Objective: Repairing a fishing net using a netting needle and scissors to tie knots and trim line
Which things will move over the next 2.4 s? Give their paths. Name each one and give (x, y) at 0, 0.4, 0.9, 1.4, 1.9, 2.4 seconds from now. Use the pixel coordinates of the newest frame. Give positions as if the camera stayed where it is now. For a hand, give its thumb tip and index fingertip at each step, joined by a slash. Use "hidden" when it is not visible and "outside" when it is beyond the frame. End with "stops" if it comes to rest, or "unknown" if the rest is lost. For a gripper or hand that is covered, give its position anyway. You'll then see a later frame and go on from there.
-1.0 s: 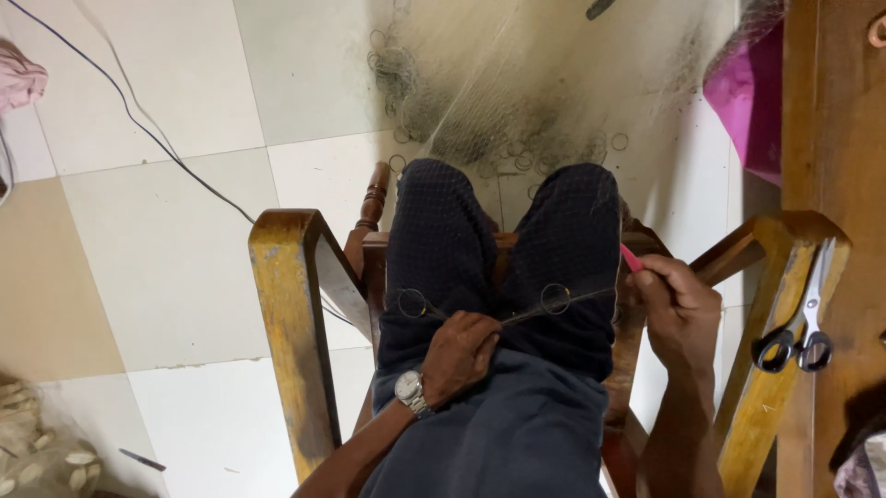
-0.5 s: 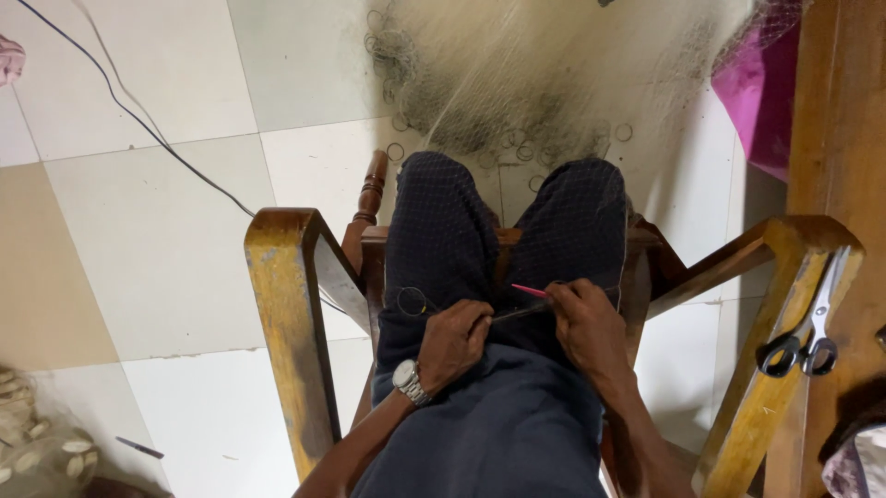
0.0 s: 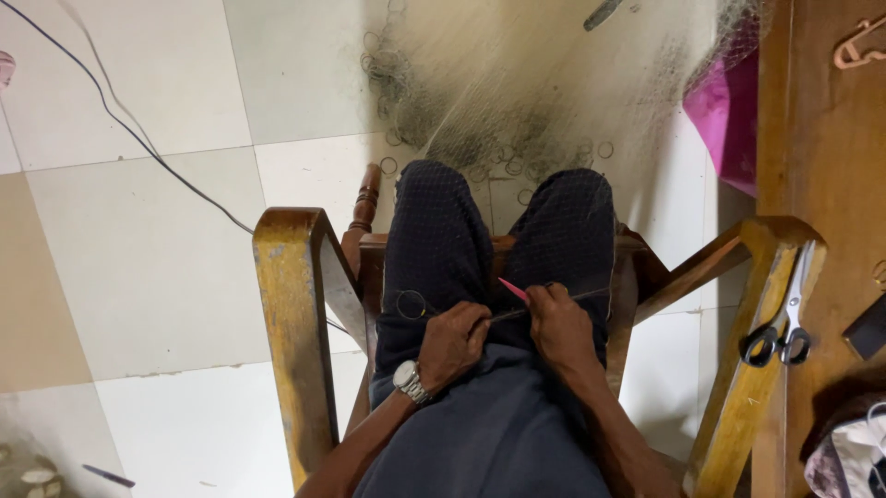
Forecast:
pink netting needle: (518, 292) (508, 290) (477, 283) (372, 271) (331, 227) (335, 237)
fishing net with metal rings: (498, 141) (490, 139) (499, 148) (515, 149) (515, 138) (517, 137)
left hand: (490, 318)/(490, 315) (488, 321)/(489, 317) (485, 329)/(485, 322) (488, 311)/(486, 301) (478, 271)/(476, 264) (508, 270)/(512, 266)
right hand: (528, 299)/(528, 297) (519, 302)/(515, 295) (486, 288)/(491, 285) (398, 277)/(384, 271) (354, 236)/(341, 218) (367, 245)/(355, 225)

